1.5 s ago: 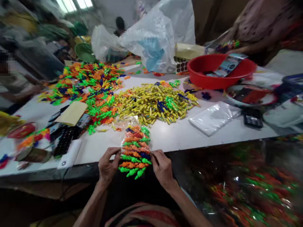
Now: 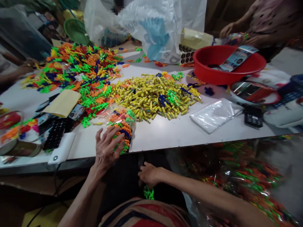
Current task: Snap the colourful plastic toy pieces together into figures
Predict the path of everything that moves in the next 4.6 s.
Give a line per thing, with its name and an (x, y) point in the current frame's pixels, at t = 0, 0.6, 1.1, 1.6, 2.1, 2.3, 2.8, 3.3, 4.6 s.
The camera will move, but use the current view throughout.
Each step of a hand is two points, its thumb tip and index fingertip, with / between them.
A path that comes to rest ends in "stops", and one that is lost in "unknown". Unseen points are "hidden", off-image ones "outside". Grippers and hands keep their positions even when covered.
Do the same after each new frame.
green toy figure: (149, 192) (140, 137) (137, 135) (132, 137) (124, 139) (126, 137) (125, 134) (120, 138) (121, 135)
left hand: (121, 142)/(125, 137) (122, 143)/(122, 142) (122, 143)/(122, 142) (121, 144)/(121, 143) (122, 144)/(123, 142) (121, 143)/(122, 143) (121, 143)/(122, 140) (121, 145)/(120, 144) (121, 145)/(122, 143)
right hand: (148, 184)/(145, 183) (139, 145)/(139, 145) (137, 142)/(138, 143) (133, 143)/(131, 144) (131, 145)/(128, 144) (132, 143)/(129, 143) (131, 143)/(128, 141) stops

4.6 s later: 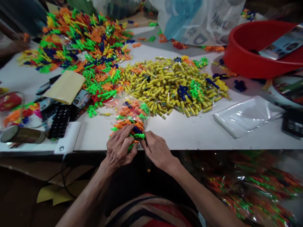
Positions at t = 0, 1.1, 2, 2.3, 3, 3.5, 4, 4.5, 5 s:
clear bag of colourful toy figures: (131, 120) (126, 121) (125, 131) (124, 132) (135, 141) (143, 141) (141, 146) (142, 144) (143, 145)
left hand: (135, 144)/(136, 142) (133, 144)/(139, 133) (106, 130)/(108, 121) (110, 134)/(114, 128) (117, 149)/(120, 149) (127, 143)/(127, 140) (123, 138)/(127, 137) (129, 140)/(131, 139) (130, 140)/(131, 140)
right hand: (143, 140)/(142, 139) (145, 140)/(142, 141) (142, 136)/(141, 132) (141, 135)/(140, 139) (151, 141)/(151, 141) (146, 125)/(145, 118) (127, 132)/(129, 130) (120, 134)/(130, 132) (126, 134)/(134, 134)

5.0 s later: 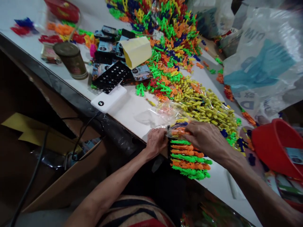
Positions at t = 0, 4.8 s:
clear bag of colourful toy figures: (188, 153) outside
left hand: (164, 137)/(166, 138) outside
right hand: (182, 133)/(189, 138) outside

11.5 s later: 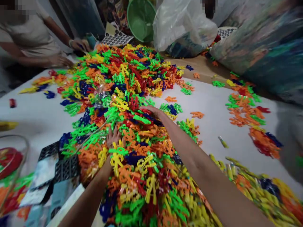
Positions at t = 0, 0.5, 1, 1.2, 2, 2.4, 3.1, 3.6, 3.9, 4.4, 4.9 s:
heap of mixed colourful toy figures: (141, 140) (151, 149) (164, 160) (163, 159) (148, 142) stops
pile of yellow plastic pieces: (237, 192) (237, 192) (237, 192) (237, 192) (216, 171) (213, 170) (210, 168) (213, 174) (216, 177) (220, 184) (259, 223)

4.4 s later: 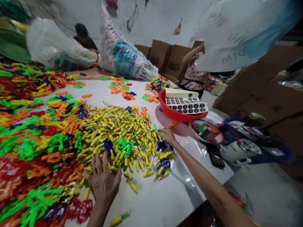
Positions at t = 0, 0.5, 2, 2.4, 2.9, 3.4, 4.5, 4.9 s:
pile of yellow plastic pieces: (118, 139) (121, 145) (116, 155) stops
yellow toy figure: hidden hidden hidden outside outside (183, 159) (180, 157) (180, 157)
dark blue toy figure: hidden hidden (134, 196) (111, 195) (150, 177) stops
dark blue toy figure: hidden hidden (164, 164) (164, 164) (164, 164) (164, 164) (162, 199) (158, 211)
left hand: (117, 166)/(104, 152) (121, 190)/(114, 173) (126, 214)/(125, 210) outside/(102, 219) (131, 215)/(131, 200) (146, 202)/(149, 195) (147, 208)/(150, 198) (137, 218)/(139, 217)
right hand: (158, 133)/(159, 130) (158, 156)/(161, 147) (150, 200)/(152, 195) (135, 186)/(134, 178) (132, 215)/(134, 203) (170, 161)/(171, 156) (156, 202)/(158, 202) (154, 209)/(155, 209)

